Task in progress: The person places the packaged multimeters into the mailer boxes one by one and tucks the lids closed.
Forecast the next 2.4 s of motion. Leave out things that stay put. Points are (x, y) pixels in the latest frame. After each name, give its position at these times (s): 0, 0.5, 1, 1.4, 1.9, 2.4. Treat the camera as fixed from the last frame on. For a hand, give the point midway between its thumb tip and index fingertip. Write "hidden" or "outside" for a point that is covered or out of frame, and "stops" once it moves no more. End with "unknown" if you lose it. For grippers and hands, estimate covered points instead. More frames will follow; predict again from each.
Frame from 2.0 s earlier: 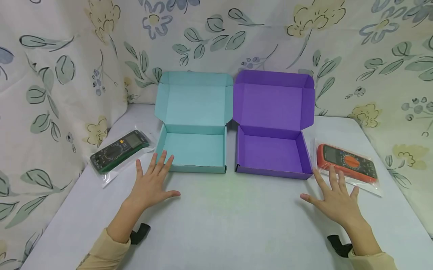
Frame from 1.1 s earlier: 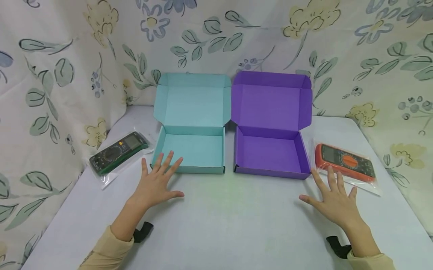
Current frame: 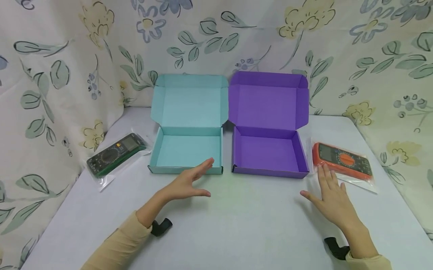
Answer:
left hand: (211, 178) (217, 174) (229, 171) (236, 166) (238, 159) (236, 158)
right hand: (312, 179) (309, 177) (304, 172) unknown

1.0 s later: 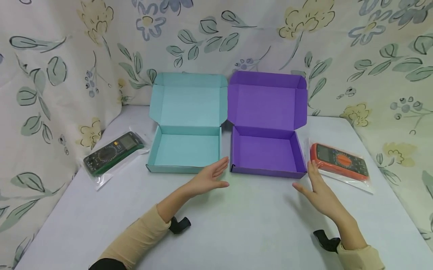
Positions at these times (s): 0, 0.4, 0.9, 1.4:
left hand: (228, 171) (235, 166) (236, 159) (235, 158)

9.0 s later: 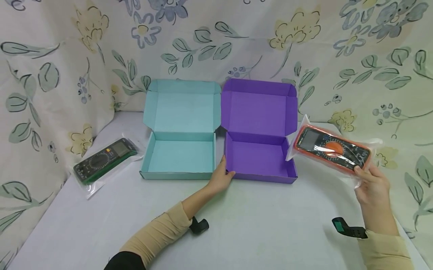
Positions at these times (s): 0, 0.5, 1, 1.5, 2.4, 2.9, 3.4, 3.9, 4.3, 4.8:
orange multimeter in plastic bag: hidden hidden (287, 150) (270, 151) (259, 151) (257, 153) (257, 153) (257, 155) stops

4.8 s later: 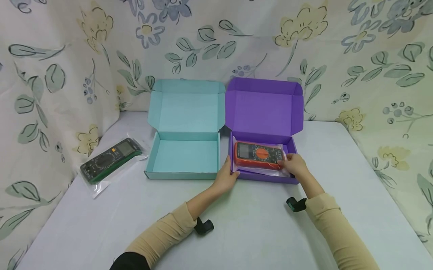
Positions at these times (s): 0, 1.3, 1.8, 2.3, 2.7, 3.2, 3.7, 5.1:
purple mailer box: (264, 138) (264, 138) (264, 138) (265, 139) (266, 140) (267, 138) (270, 141) (269, 163)
left hand: (233, 163) (230, 135) (229, 126) (225, 123) (227, 120) (228, 122) (228, 127) (232, 145)
right hand: (284, 160) (308, 137) (313, 136) (310, 128) (309, 128) (310, 131) (312, 136) (314, 157)

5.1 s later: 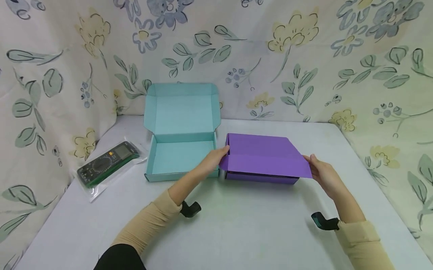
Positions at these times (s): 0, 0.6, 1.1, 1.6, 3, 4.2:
left hand: (228, 146) (226, 162) (229, 168) (229, 170) stops
right hand: (308, 156) (307, 168) (305, 174) (304, 176) (298, 175) (295, 174)

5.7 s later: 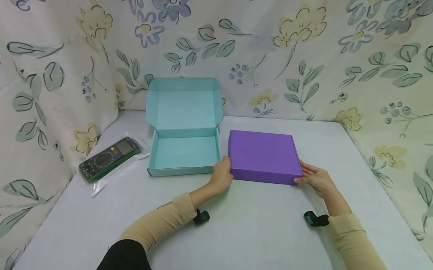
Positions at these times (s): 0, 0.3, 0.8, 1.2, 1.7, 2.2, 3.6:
left hand: (229, 171) (230, 170) (232, 169) (228, 171) (229, 175) (218, 179) (148, 152)
right hand: (297, 172) (298, 171) (300, 163) (300, 162) (302, 157) (281, 152) (219, 163)

